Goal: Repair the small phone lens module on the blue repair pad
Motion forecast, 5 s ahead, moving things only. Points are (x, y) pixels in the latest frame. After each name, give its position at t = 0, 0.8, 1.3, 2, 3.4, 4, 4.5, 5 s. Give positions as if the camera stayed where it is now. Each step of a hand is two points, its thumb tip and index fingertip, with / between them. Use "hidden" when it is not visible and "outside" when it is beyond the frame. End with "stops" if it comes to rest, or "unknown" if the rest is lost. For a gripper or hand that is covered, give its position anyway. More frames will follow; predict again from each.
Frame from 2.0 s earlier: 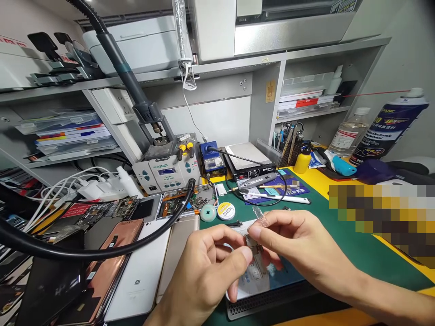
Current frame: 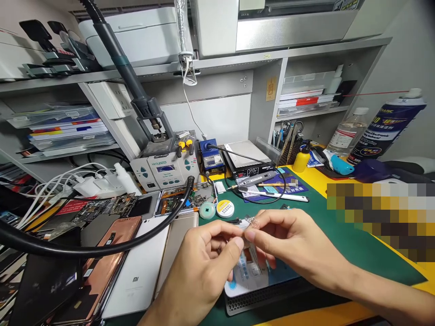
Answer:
left hand: (248, 239)/(250, 240) (247, 234)/(244, 231) (246, 237)/(244, 236) (242, 233)/(241, 232) (243, 233)/(244, 236) (244, 240)/(247, 238) (244, 234)/(246, 238) (241, 231)/(243, 233)
right hand: (245, 236)/(249, 243) (245, 236)/(253, 240) (246, 237)/(251, 241) (242, 248)/(252, 248) (242, 249)/(250, 250) (241, 243)/(249, 245) stops

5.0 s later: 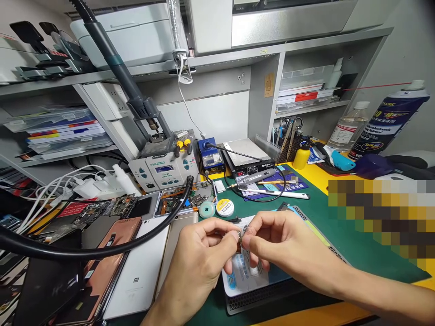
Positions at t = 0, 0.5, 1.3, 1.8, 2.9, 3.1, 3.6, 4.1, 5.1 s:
small phone lens module with flex cable and clear film: (240, 239) (241, 239) (241, 241) (242, 239) (240, 238) (240, 238) (240, 238) (235, 237) (227, 234)
left hand: (240, 230)/(242, 232) (241, 235)/(243, 237) (242, 234)/(243, 239) (248, 238)/(248, 238) (241, 227)/(242, 234) (240, 230)/(241, 236) (240, 229)/(239, 237) (243, 228)/(235, 234) (235, 222)/(231, 231)
right hand: (238, 244)/(248, 247) (242, 238)/(251, 241) (238, 246)/(248, 251) (238, 240)/(248, 249) (243, 232)/(250, 244) (244, 232)/(249, 242) (246, 237)/(249, 243) (257, 240)/(278, 245) (303, 116)/(306, 114)

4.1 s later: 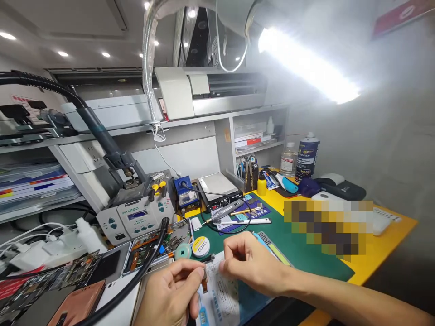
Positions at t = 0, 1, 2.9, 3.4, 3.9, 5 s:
small phone lens module with flex cable and clear film: (205, 275) (197, 273) (200, 277) (202, 282) (210, 285) (209, 282)
black-handled scissors: (251, 167) hidden hidden hidden (282, 246) (282, 246)
left hand: (210, 264)/(206, 273) (201, 259)/(202, 270) (199, 266)/(204, 268) (203, 270)/(207, 273) (213, 280)/(214, 272) (213, 281)/(217, 279)
right hand: (222, 272)/(238, 273) (250, 158)/(253, 155) unknown

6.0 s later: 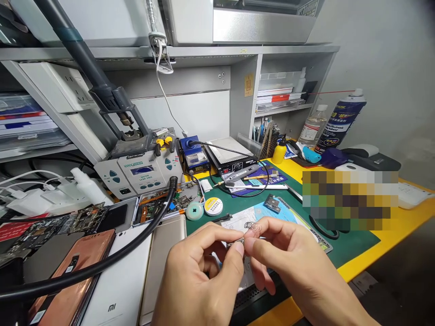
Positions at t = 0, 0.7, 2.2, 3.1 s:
left hand: (248, 244)/(252, 244) (243, 242)/(242, 247) (248, 240)/(244, 249) (247, 239)/(242, 241)
right hand: (237, 243)/(247, 248) (242, 247)/(244, 251) (240, 240)/(234, 236) (236, 243)/(228, 239)

